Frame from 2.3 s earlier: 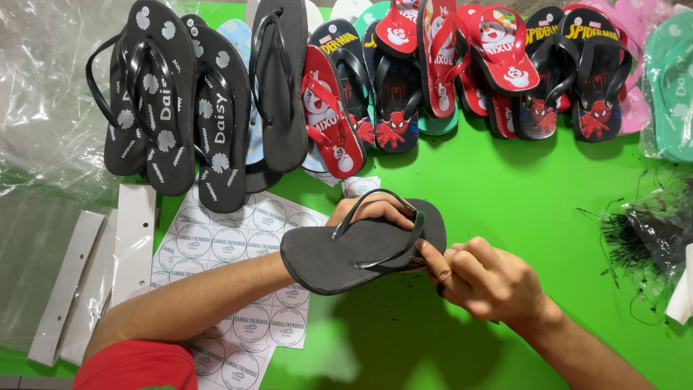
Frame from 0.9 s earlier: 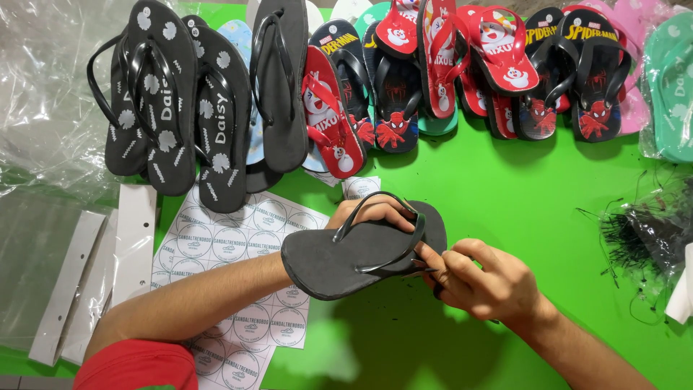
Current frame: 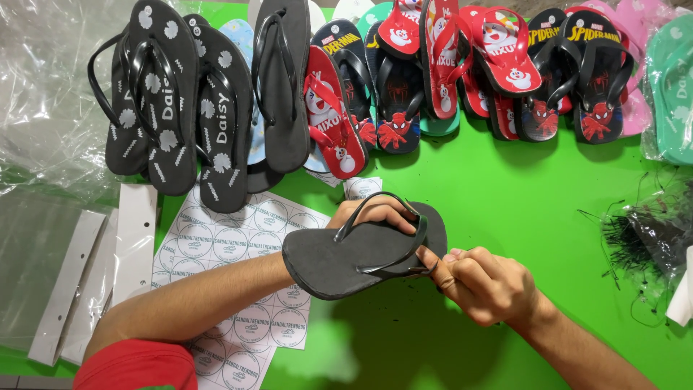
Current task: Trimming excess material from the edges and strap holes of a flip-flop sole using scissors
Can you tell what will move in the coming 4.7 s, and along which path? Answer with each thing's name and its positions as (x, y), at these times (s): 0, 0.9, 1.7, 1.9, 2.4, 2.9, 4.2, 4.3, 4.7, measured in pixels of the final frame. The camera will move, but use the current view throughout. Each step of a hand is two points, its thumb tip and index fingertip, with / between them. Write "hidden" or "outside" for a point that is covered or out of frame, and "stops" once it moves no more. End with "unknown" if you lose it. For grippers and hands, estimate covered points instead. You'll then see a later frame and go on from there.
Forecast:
small black-handled scissors: (429, 274) (429, 280) (428, 277) (430, 280) (426, 287) (433, 280) (434, 276) (433, 275) (428, 290)
left hand: (398, 262)/(409, 233) (398, 262)/(411, 235) (399, 256)/(407, 235) (401, 267)/(409, 233) (400, 270)/(412, 237) (405, 267)/(412, 235) (400, 261)/(412, 236) (401, 258)/(412, 235) (403, 276)/(413, 236)
right hand: (452, 248)/(426, 251) (442, 259)/(427, 252) (446, 249)/(437, 257) (447, 260)/(431, 257) (431, 261)/(422, 253) (443, 258)/(428, 245) (456, 256)/(437, 259) (454, 258)/(434, 255) (437, 262)/(423, 250)

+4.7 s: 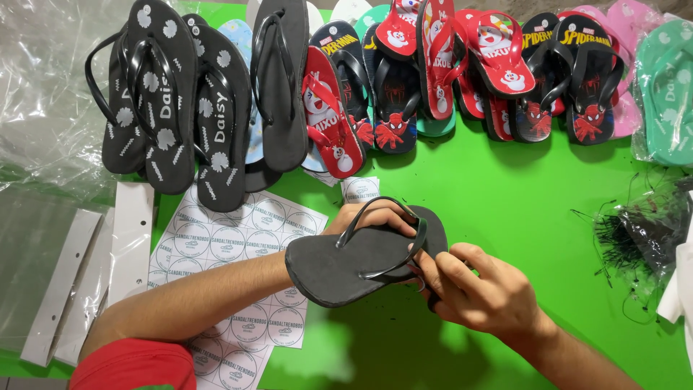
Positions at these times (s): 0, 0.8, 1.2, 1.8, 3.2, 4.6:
plain black flip-flop: (365, 258) (366, 259) (359, 249) (352, 242) (358, 239) (353, 231)
small black-handled scissors: (424, 288) (428, 284) (456, 254) (452, 260) (448, 270) (443, 269)
left hand: (399, 274)/(410, 235) (399, 276)/(410, 239) (389, 244)/(412, 227) (379, 240)/(404, 220) (398, 247)/(403, 237) (397, 241)/(403, 233)
right hand: (433, 261)/(419, 248) (437, 267)/(429, 264) (462, 246)/(456, 229) (461, 257)/(459, 261) (454, 266)/(454, 271) (451, 266)/(447, 266)

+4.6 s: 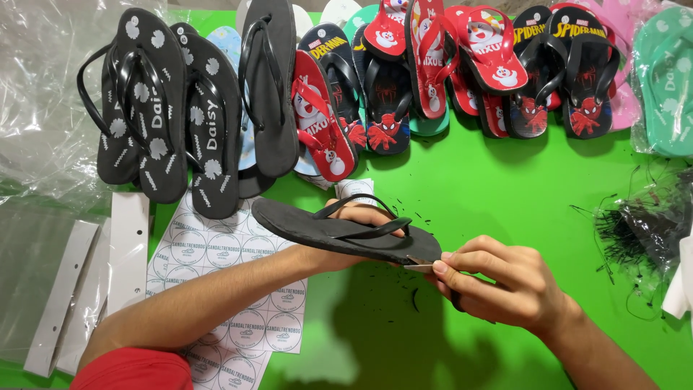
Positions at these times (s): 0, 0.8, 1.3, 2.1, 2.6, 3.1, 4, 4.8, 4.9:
plain black flip-flop: (346, 234) (344, 228) (344, 219) (347, 220) (352, 195) (342, 216) (340, 231) stops
small black-handled scissors: (436, 270) (434, 265) (442, 260) (437, 266) (452, 252) (445, 261) (436, 277) stops
left hand: (392, 242)/(396, 235) (390, 254)/(394, 239) (390, 253)/(395, 240) (394, 255)/(394, 242) (384, 241)/(381, 226) (389, 249)/(396, 232) (386, 247)/(391, 239) stops
right hand: (445, 266)/(440, 267) (442, 265)/(442, 270) (447, 258)/(445, 258) (445, 261)/(443, 265) (440, 270)/(458, 247) (443, 266)/(448, 259) (443, 272)/(443, 277) (442, 269)/(441, 276) (440, 271)/(437, 275)

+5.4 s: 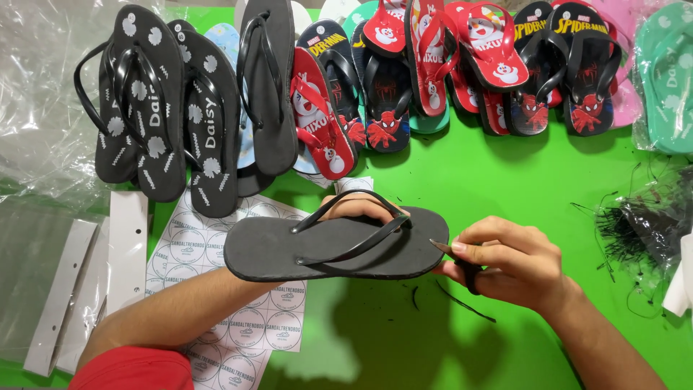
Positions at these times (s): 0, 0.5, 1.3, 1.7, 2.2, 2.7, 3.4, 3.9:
plain black flip-flop: (338, 246) (330, 229) (334, 230) (336, 224) (339, 224) (335, 227) (337, 229) (341, 229)
small black-handled scissors: (455, 256) (445, 265) (437, 265) (439, 259) (441, 266) (438, 260) stops
left hand: (348, 242)/(390, 223) (383, 241)/(389, 229) (386, 238)/(389, 234) (394, 255)/(389, 235) (390, 256)/(391, 235) (391, 256)/(389, 240) (390, 243)/(391, 235) (396, 258)/(391, 240)
right hand: (448, 255)/(456, 249) (456, 260)/(449, 257) (452, 259)/(444, 262) (450, 259)/(448, 261) stops

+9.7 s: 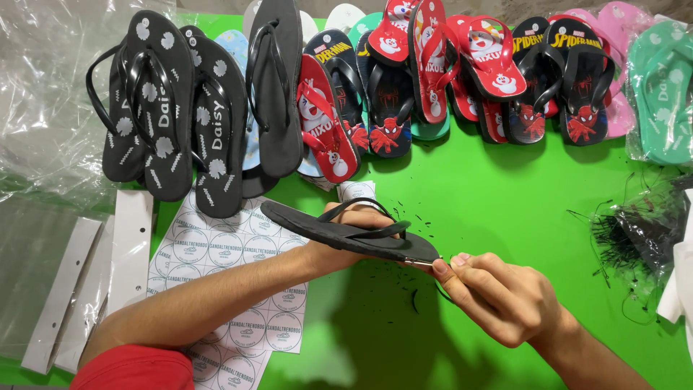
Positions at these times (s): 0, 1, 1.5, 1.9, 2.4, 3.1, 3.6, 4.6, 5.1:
plain black flip-flop: (350, 236) (351, 241) (349, 236) (349, 239) (350, 241) (350, 242) (352, 246) (352, 243) (354, 250)
small black-handled scissors: (435, 264) (434, 269) (436, 268) (431, 269) (433, 270) (433, 274) (430, 277) (432, 277) (426, 284)
right hand: (453, 260)/(444, 265) (456, 267)/(442, 266) (455, 269)/(446, 265) (446, 265)/(438, 266) (451, 267)/(440, 266) (446, 272)/(440, 269) (441, 274)/(438, 273) (447, 273)/(439, 274) (439, 281)/(434, 280)

